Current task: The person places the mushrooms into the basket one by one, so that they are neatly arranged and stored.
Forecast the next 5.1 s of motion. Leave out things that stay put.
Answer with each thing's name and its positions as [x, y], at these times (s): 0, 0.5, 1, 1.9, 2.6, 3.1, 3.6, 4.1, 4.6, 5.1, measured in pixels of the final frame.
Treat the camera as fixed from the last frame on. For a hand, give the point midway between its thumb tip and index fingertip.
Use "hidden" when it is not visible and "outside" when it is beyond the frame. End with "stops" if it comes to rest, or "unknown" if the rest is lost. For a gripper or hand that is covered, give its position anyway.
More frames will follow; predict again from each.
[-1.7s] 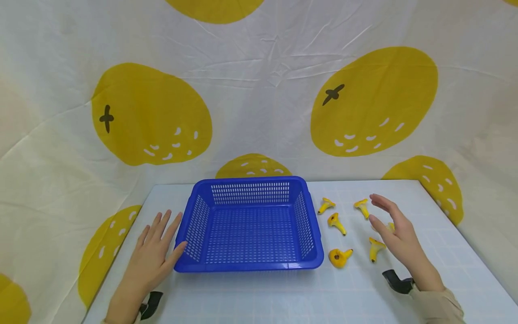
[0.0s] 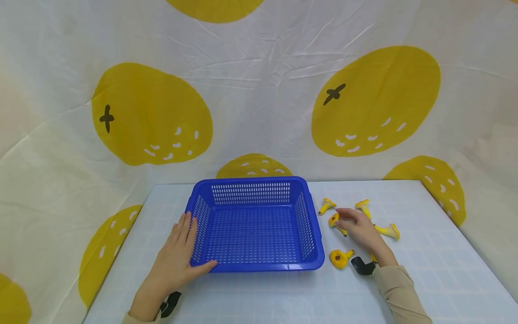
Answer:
yellow mushroom: [337, 223] [337, 224] [337, 225] [337, 206] [326, 183] [298, 171] [264, 171] [239, 190] [234, 204] [237, 210]
right hand: [337, 217] [336, 219] [336, 219] [338, 199] [326, 177] [296, 164] [259, 167] [234, 184] [232, 202] [234, 208]

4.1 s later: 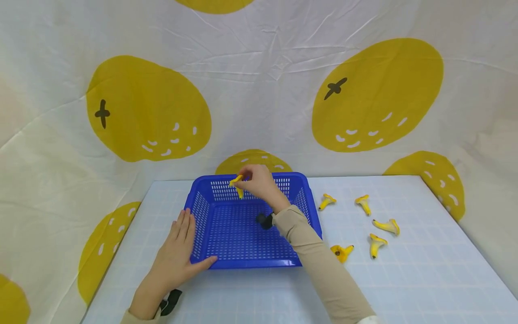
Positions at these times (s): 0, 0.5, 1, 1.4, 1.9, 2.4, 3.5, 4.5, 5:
yellow mushroom: [238, 186] [233, 201] [236, 207] [236, 211] stops
right hand: [234, 181] [231, 199] [234, 205] [235, 209] [233, 209] [227, 198] [263, 166] [336, 180] [336, 196]

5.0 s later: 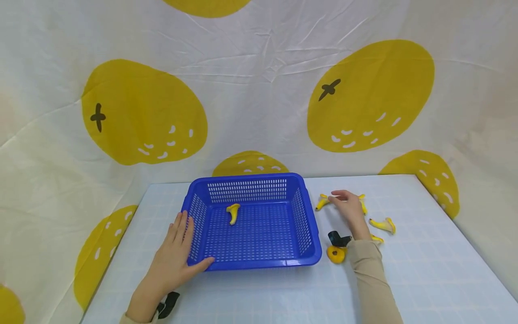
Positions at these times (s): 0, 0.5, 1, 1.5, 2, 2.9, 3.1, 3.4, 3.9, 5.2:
yellow mushroom: [323, 202] [322, 201] [323, 202] [323, 201] [324, 201] [323, 199] [322, 197] [321, 193] [320, 185] [293, 169]
right hand: [333, 195] [327, 199] [328, 199] [328, 200] [329, 200] [328, 197] [327, 195] [326, 191] [326, 182] [297, 166]

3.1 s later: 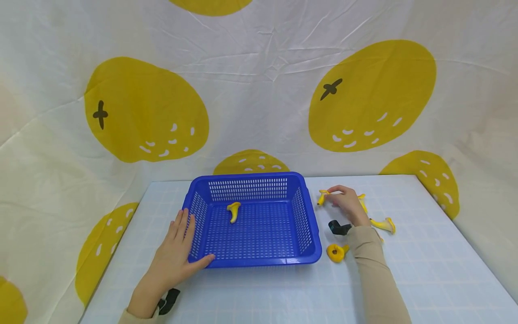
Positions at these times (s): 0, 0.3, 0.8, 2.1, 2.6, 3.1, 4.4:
yellow mushroom: [322, 196] [322, 193] [320, 184] [294, 168] [271, 173] [257, 185] [254, 210]
right hand: [327, 195] [327, 191] [327, 181] [298, 165] [272, 170] [257, 181] [254, 207]

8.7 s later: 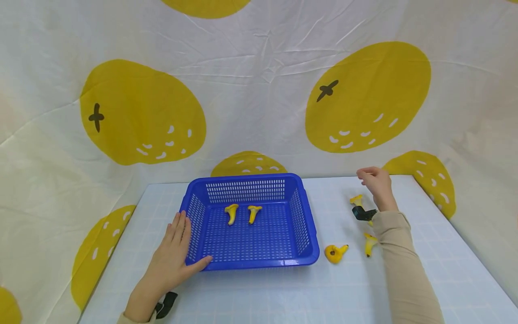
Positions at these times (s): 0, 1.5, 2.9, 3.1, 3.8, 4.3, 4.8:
yellow mushroom: [357, 202] [357, 206] [346, 186] [342, 181] [318, 171] [298, 174] [280, 180]
right hand: [361, 171] [355, 200] [346, 178] [342, 174] [319, 163] [296, 164] [277, 173]

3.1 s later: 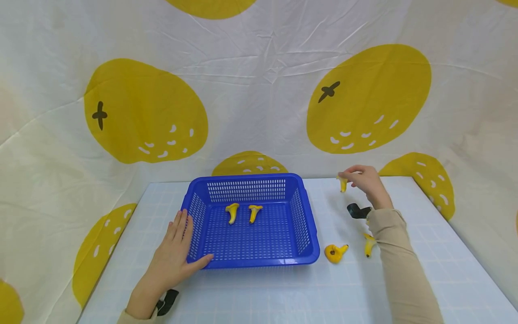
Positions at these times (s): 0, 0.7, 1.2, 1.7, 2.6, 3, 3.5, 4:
yellow mushroom: [342, 182] [319, 172] [299, 173] [282, 180] [273, 196] [273, 203] [273, 211] [274, 212]
right hand: [343, 175] [320, 164] [297, 165] [279, 173] [268, 191] [268, 198] [270, 204] [270, 204]

